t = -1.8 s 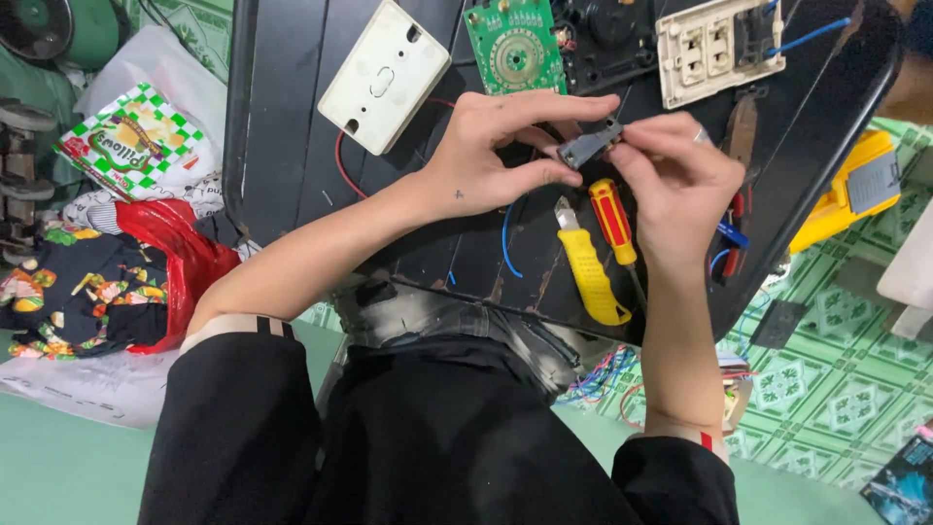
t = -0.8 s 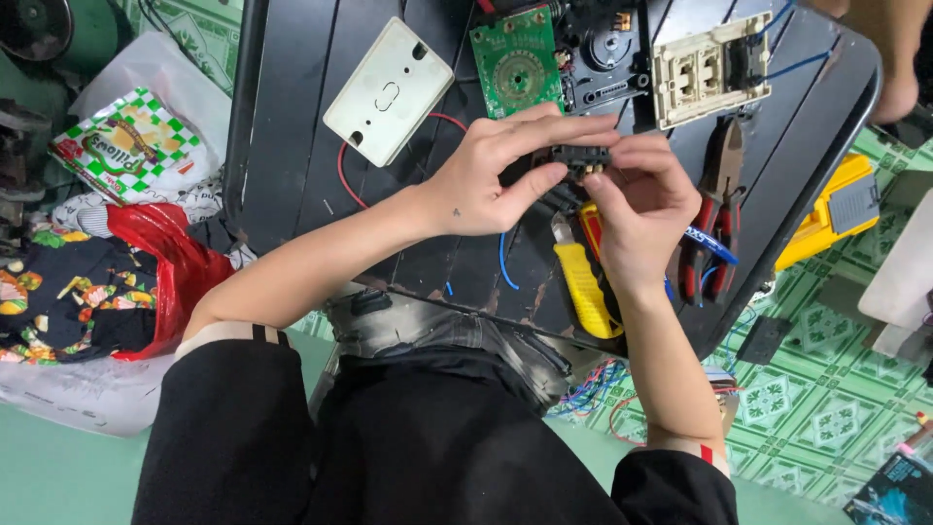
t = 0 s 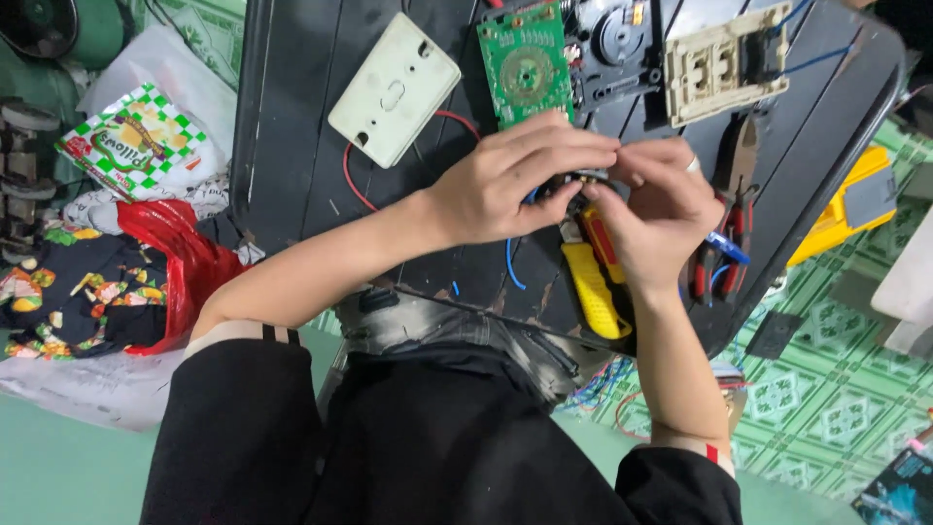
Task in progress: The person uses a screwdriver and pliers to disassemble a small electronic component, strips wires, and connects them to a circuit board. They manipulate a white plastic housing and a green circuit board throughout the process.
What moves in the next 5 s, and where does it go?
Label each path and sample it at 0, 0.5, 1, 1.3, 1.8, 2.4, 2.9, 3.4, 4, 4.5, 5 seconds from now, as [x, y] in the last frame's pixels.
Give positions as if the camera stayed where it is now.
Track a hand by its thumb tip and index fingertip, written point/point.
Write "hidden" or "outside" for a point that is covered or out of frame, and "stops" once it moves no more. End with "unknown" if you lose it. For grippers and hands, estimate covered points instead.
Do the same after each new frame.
small black switch module: [582, 179] [583, 190] [592, 193] [595, 185] [582, 167] [574, 227] [574, 217] [589, 177] [598, 178] [588, 186] [600, 193]
left hand: [583, 185]/[611, 155] [567, 199]/[606, 151] [565, 198]/[613, 160] [574, 186]/[614, 136] [581, 174]/[618, 141] [562, 233]/[576, 220] [567, 228]/[574, 207] [573, 177]/[586, 167] [579, 181]/[589, 166] [587, 192]/[593, 171] [592, 197]/[598, 197]
right hand: [591, 182]/[616, 162] [572, 198]/[602, 181] [573, 199]/[606, 180] [582, 189]/[613, 166] [593, 189]/[615, 160] [559, 231]/[589, 217] [576, 217]/[593, 211] [583, 193]/[605, 159] [587, 186]/[606, 158] [596, 182]/[608, 160] [597, 185]/[607, 181]

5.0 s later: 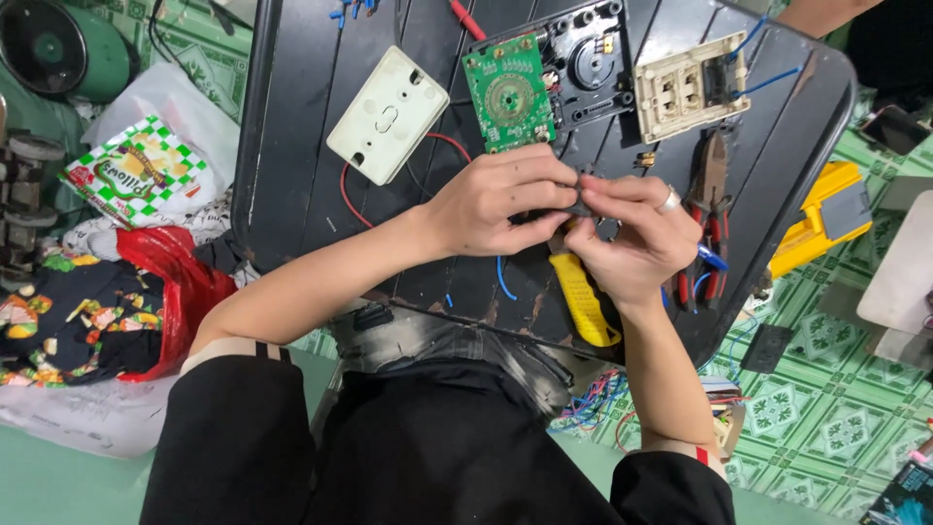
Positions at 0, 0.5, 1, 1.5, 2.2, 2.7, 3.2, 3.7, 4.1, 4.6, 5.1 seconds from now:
small black switch module: [579, 204] [578, 210] [582, 198] [569, 218] [578, 208] [581, 215] [583, 216] [586, 190] [535, 129] [532, 160] [546, 187]
red and yellow screwdriver: [592, 247] [592, 247] [592, 247] [592, 247] [592, 247] [592, 247] [592, 247] [592, 247] [592, 247] [592, 247] [608, 297]
left hand: [571, 207]/[577, 207] [560, 210]/[568, 216] [571, 208]/[578, 213] [572, 232]/[561, 228] [570, 213]/[571, 218] [573, 223]/[572, 228] [576, 226]/[572, 233] [571, 203]/[575, 201] [534, 156]/[536, 81] [511, 161]/[544, 139] [533, 187]/[552, 155]
right hand: [576, 197]/[585, 193] [573, 219]/[648, 191] [584, 197]/[590, 196] [566, 217]/[592, 214] [560, 212]/[585, 206] [563, 223]/[663, 192] [565, 223]/[652, 202] [591, 214]/[671, 184] [764, 155]/[748, 138] [760, 167]/[745, 163] [625, 307]/[641, 298]

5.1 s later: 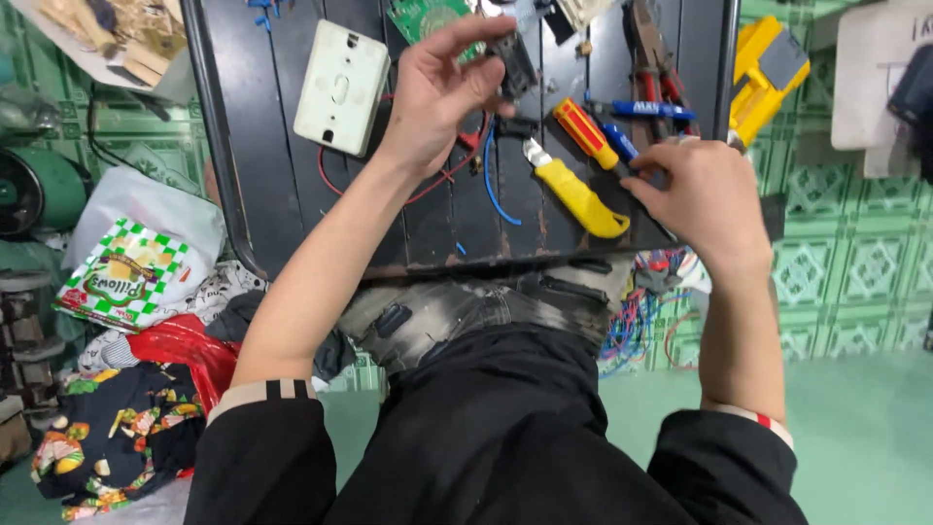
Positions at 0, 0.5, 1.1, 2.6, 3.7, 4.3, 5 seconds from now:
small black switch module: [513, 66] [506, 74] [513, 76] [510, 61] [503, 59] [526, 91] [525, 145]
red and yellow screwdriver: [606, 157] [752, 133] outside outside outside outside outside
left hand: [501, 72]/[507, 31] [491, 70]/[510, 31] [495, 64]/[516, 40] [494, 43]/[505, 45] [486, 32]/[513, 32] [553, 93]/[561, 90] [579, 159]/[576, 151]
right hand: [625, 179]/[635, 166] [724, 158]/[724, 151] [690, 33]/[706, 29] [654, 1]/outside [652, 38]/outside outside outside

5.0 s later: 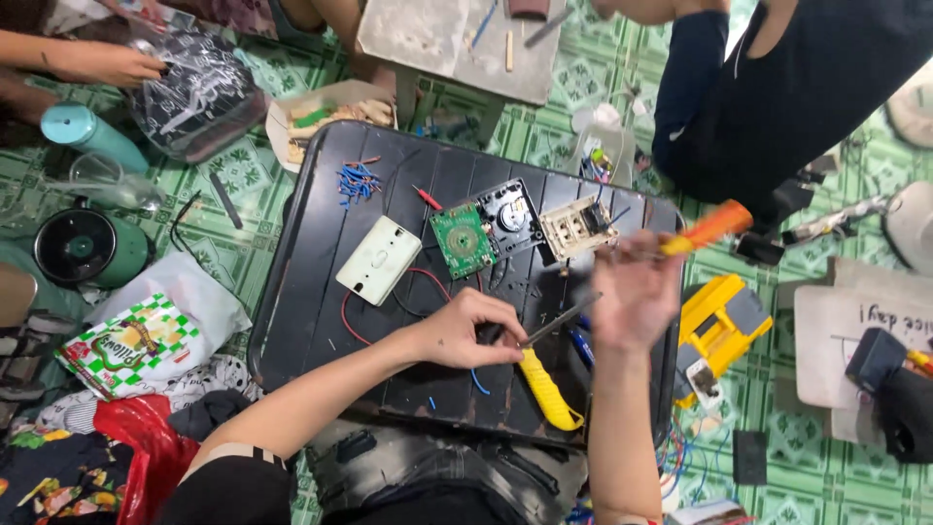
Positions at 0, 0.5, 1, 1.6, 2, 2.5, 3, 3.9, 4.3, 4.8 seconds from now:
small black switch module: [490, 334] [463, 262] [490, 266] [488, 256] [479, 253] [473, 255] [484, 258] [512, 275] [523, 282] [521, 281]
red and yellow screwdriver: [671, 248] [573, 271] [564, 263] [555, 259] [552, 259] [567, 254] [585, 261] [739, 268] [723, 260] [699, 260]
left hand: [527, 355]/[525, 349] [496, 252]/[493, 251] [529, 256]/[526, 252] [522, 247]/[523, 233] [525, 246]/[508, 242] [513, 249]/[514, 244] [528, 257]/[529, 250] [545, 310]/[543, 303] [567, 287]/[568, 284] [562, 281]/[565, 276]
right hand: [682, 254]/[669, 235] [575, 279]/[578, 259] [565, 269]/[570, 254] [553, 267]/[567, 255] [548, 270]/[566, 258] [569, 259]/[579, 253] [567, 260]/[581, 244] [729, 267]/[712, 251] [712, 261]/[693, 244] [691, 259]/[673, 245]

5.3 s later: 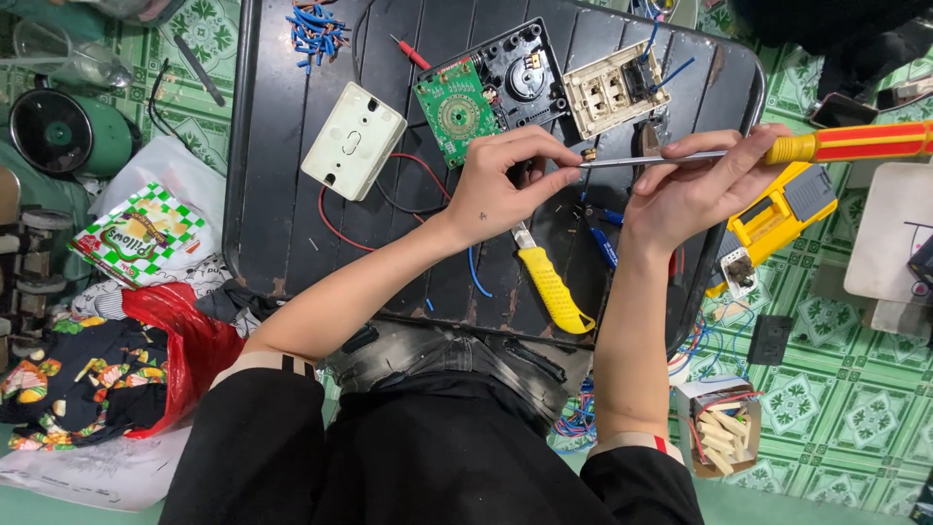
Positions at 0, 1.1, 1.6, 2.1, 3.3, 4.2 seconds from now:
small black switch module: [523, 172] [538, 156] [527, 74] [541, 127] [566, 114] [570, 126]
red and yellow screwdriver: [773, 149] [788, 122] [595, 168] [631, 160] [652, 151] [670, 143]
left hand: [577, 171]/[579, 165] [527, 171]/[588, 138] [531, 105]/[521, 41] [551, 170]/[547, 97] [551, 146]/[565, 82] [563, 160]/[573, 111]
right hand: [761, 140]/[750, 120] [779, 114]/[775, 100] [596, 187]/[605, 176] [602, 183]/[613, 180] [609, 144]/[621, 154] [623, 169]/[628, 169]

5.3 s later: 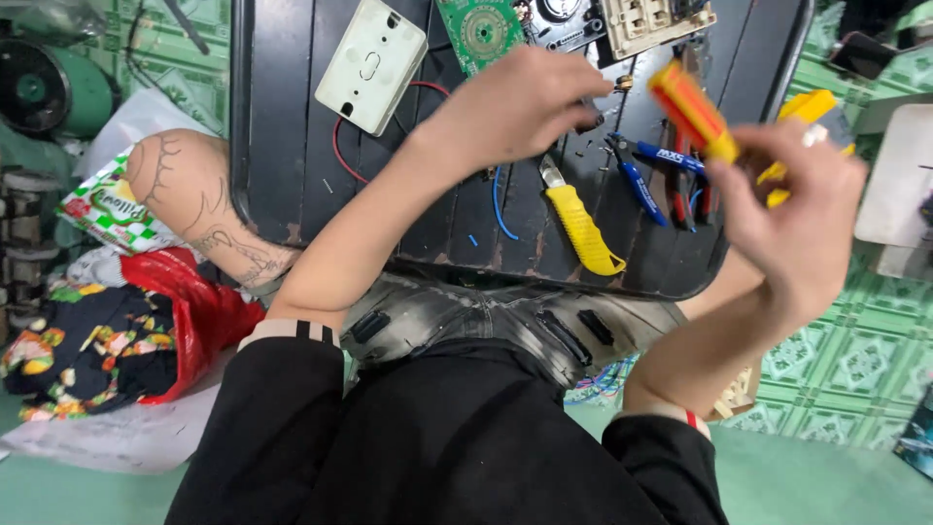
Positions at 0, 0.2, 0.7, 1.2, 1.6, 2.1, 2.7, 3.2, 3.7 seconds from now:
red and yellow screwdriver: [722, 147] [699, 188] [634, 101] [617, 105] stops
yellow utility knife: [580, 223] [580, 223] [580, 223] [602, 231] [765, 259] [770, 93] [660, 100] [647, 96] [613, 102]
cream socket faceplate with blue wires: [656, 20] [656, 20] [656, 20] outside outside [567, 47] [494, 106] [492, 137] [491, 162]
left hand: [592, 120]/[609, 96] [530, 43]/[577, 40] [456, 76]/[477, 80] [695, 18]/outside [670, 61]/outside [578, 64]/outside [537, 75]/[561, 31] [538, 112]/[557, 89] [513, 110]/[519, 103]
right hand: [722, 156]/[721, 142] [699, 202]/[698, 182] [644, 116]/[649, 100] [607, 252]/[626, 220] [773, 259]/[809, 237] [729, 69]/[795, 26] [658, 84]/[663, 43] [644, 78]/[640, 48] [599, 92]/[614, 54]

